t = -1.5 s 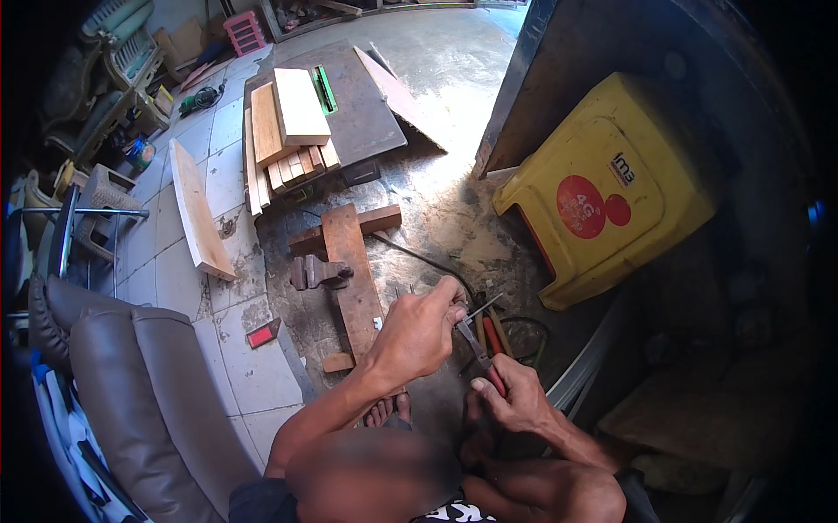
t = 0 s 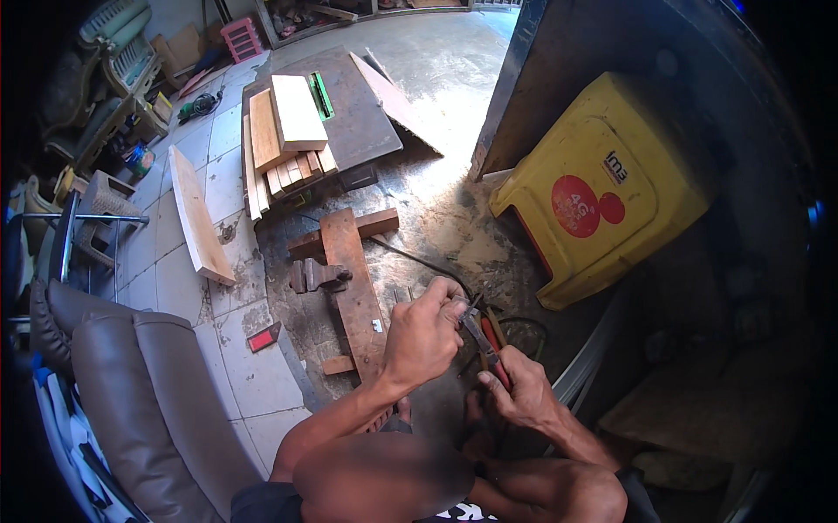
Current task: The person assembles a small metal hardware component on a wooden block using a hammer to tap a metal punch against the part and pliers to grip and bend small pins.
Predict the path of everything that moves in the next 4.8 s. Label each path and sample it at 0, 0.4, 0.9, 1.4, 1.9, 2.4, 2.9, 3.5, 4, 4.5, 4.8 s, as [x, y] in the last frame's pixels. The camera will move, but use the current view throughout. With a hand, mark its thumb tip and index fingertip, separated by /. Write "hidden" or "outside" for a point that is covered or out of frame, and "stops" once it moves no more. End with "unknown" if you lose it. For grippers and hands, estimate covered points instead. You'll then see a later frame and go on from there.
red-handled pliers: [487, 352] [486, 350] [490, 345] [481, 349] [490, 345] [479, 360] [485, 361] [495, 309] [478, 367] [471, 357] [469, 356]
small square metal part with pin: [463, 314] [463, 306] [450, 306] [451, 307] [439, 311] [443, 313] [446, 309] [461, 316] [429, 298] [437, 304] [439, 306]
left hand: [457, 302]/[459, 301] [454, 298]/[454, 295] [447, 291]/[445, 295] [447, 298]/[444, 301] [435, 293]/[434, 295] [437, 297]/[439, 295] [438, 299]/[436, 298] [451, 307]/[450, 306] [420, 292]/[420, 286] [429, 301]/[431, 294] [429, 303]/[433, 295]
right hand: [483, 379]/[502, 376] [484, 374]/[504, 371] [482, 372]/[499, 368] [477, 373]/[498, 369] [483, 373]/[477, 377] [504, 363]/[472, 380] [499, 361]/[483, 390] [471, 347]/[483, 326] [490, 374]/[462, 376] [495, 363]/[462, 368] [498, 360]/[463, 368]

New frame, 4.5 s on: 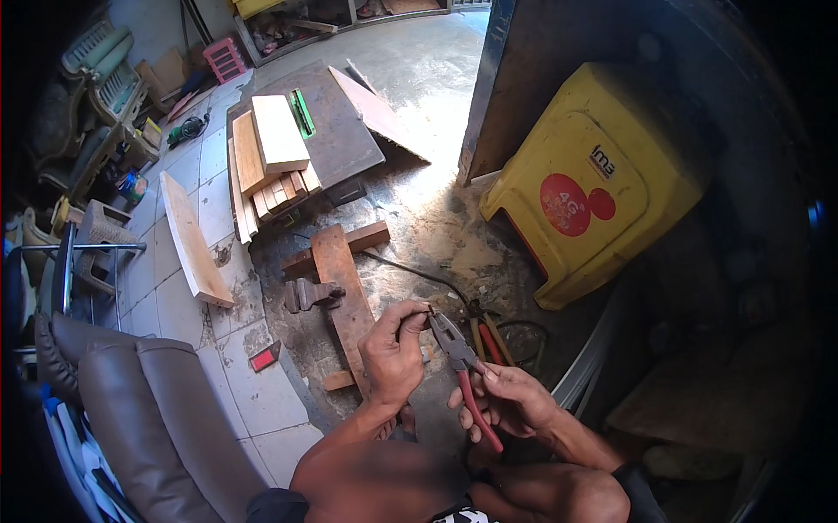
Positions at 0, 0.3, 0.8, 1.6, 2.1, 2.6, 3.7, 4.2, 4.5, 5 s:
red-handled pliers: [466, 367] [464, 367] [466, 368] [474, 368] [491, 363] [502, 379] hidden hidden hidden hidden
small square metal part with pin: [428, 316] [429, 319] [431, 319] [448, 311] [369, 335] [364, 349] [360, 346] [359, 347] [362, 344] [365, 344]
orange-handled claw hammer: [490, 343] [490, 343] [490, 343] [490, 343] [490, 343] [490, 343] [490, 343] [481, 348] [501, 358] [386, 377]
yellow-handled pincers: [484, 327] [484, 327] [484, 327] [484, 327] [484, 327] [484, 327] [496, 327] [517, 318] stops
left hand: [420, 314]/[421, 307] [419, 317]/[423, 308] [415, 322]/[423, 308] [433, 326]/[439, 310] [364, 333]/[366, 331] [355, 348]/[348, 354] [346, 356]/[345, 345] [345, 352]/[345, 340] [349, 354]/[349, 340] [354, 354]/[354, 338]
right hand: [489, 372]/[458, 378] [493, 369]/[459, 378] [498, 371]/[481, 387] [490, 370]/[472, 380] [493, 376]/[499, 369] [498, 376]/[509, 356] [521, 350]/[524, 340] [504, 368]/[515, 349] [531, 369]/[532, 353] [479, 392]/[479, 366]

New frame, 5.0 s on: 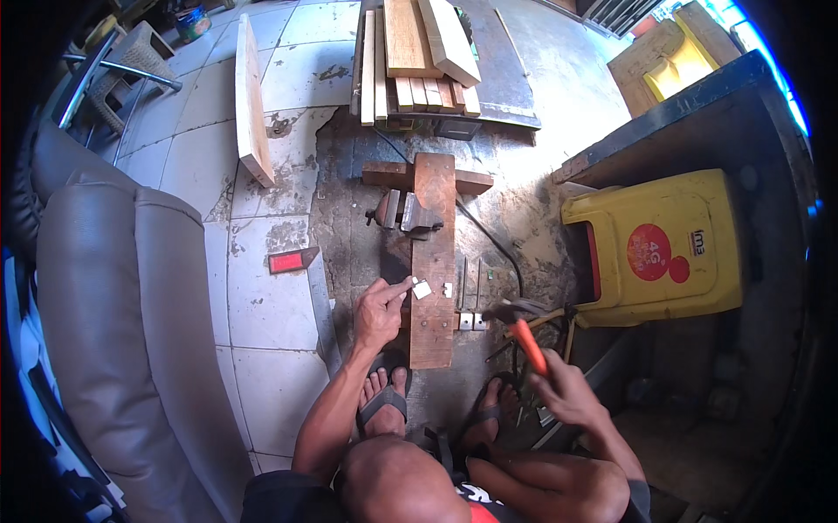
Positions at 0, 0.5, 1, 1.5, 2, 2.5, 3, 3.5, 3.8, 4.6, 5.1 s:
orange-handled claw hammer: [528, 344] [448, 311] [454, 316] [453, 312] [454, 307] [454, 309] [455, 307] [463, 303] [472, 300] [458, 301] [449, 311]
right hand: [533, 378]/[536, 354] [465, 333]/[467, 309] [466, 331]/[468, 310] [464, 334]/[467, 312] [465, 326]/[467, 305] [463, 329]/[466, 307] [462, 330]/[466, 305] [469, 328]/[472, 306] [473, 327]/[477, 307] [466, 328]/[470, 304] [461, 334]/[463, 310]

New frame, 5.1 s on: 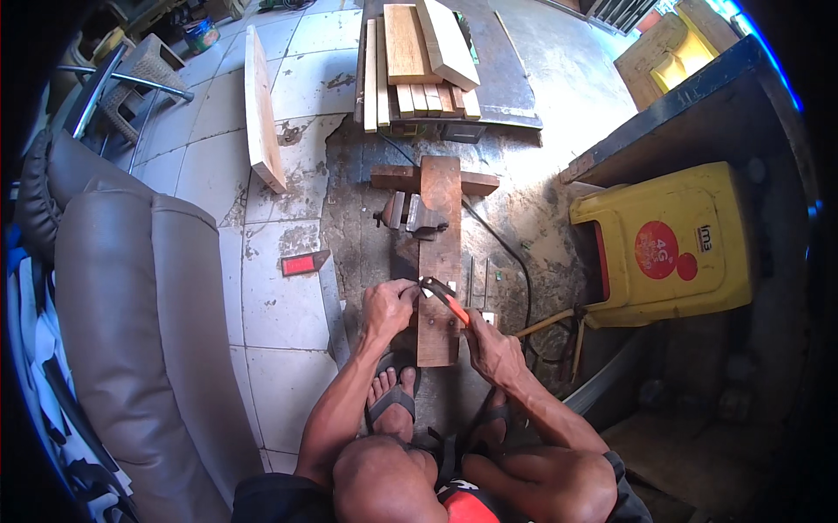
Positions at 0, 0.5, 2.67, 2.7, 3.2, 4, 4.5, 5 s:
small square metal part with pin: [427, 290] [427, 276] [511, 290] [517, 293] [499, 299] [507, 292] stops
orange-handled claw hammer: [457, 310] [482, 304] [557, 336] [559, 335] [544, 350] stops
left hand: [415, 287]/[416, 284] [416, 265]/[417, 248] [513, 299]/[504, 274] [519, 305]/[510, 279] [506, 306]/[505, 292] [508, 300]/[508, 280] [504, 297]/[502, 279] [505, 292]/[511, 280]
right hand: [470, 333]/[472, 309] [485, 329]/[490, 311] [557, 349]/[566, 335] [558, 349]/[567, 335] [561, 354]/[574, 341] [554, 359]/[564, 350] [560, 350]/[579, 345] [562, 346]/[578, 339]

